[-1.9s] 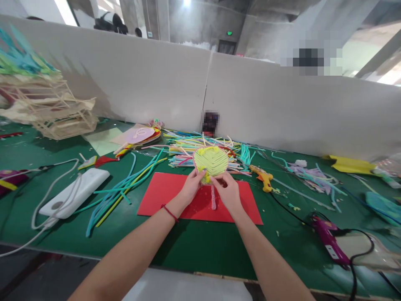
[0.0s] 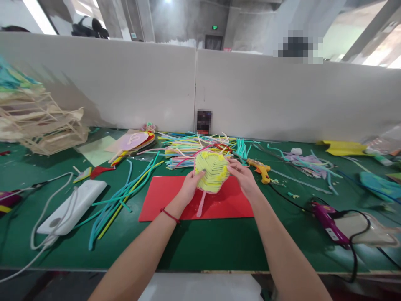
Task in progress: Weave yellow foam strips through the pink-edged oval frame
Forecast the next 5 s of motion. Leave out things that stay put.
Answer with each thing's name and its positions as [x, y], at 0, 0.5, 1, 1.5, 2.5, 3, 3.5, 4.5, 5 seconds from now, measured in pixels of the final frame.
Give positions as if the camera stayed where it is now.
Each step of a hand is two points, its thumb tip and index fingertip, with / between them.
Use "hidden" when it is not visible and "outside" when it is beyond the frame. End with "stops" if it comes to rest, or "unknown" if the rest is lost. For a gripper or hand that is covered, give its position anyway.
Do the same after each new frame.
yellow woven oval fan with pink edge and handle: [211, 171] [211, 174] [209, 169] [210, 170] [215, 172] [214, 175] [215, 174] [207, 171] [201, 172]
left hand: [207, 171]/[208, 168] [208, 173]/[208, 169] [205, 170]/[205, 167] [212, 176]/[208, 168] [205, 169]/[209, 170] [196, 176]/[199, 175] [198, 179]/[199, 172] [194, 169]/[201, 167] [201, 173]/[199, 168]
right hand: [227, 167]/[227, 169] [227, 167]/[225, 167] [229, 165]/[227, 166] [223, 169]/[223, 169] [219, 171]/[219, 168] [216, 173]/[218, 173] [217, 172]/[219, 171] [214, 171]/[214, 165] [217, 170]/[219, 166]

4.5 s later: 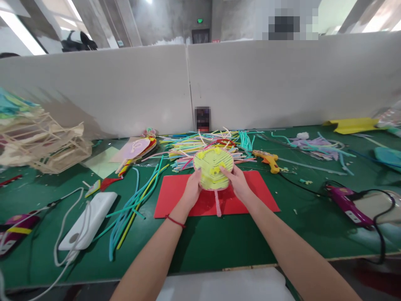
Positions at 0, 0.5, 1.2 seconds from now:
left hand: [200, 168]/[207, 165] [208, 172]/[206, 166] [211, 173]/[208, 166]

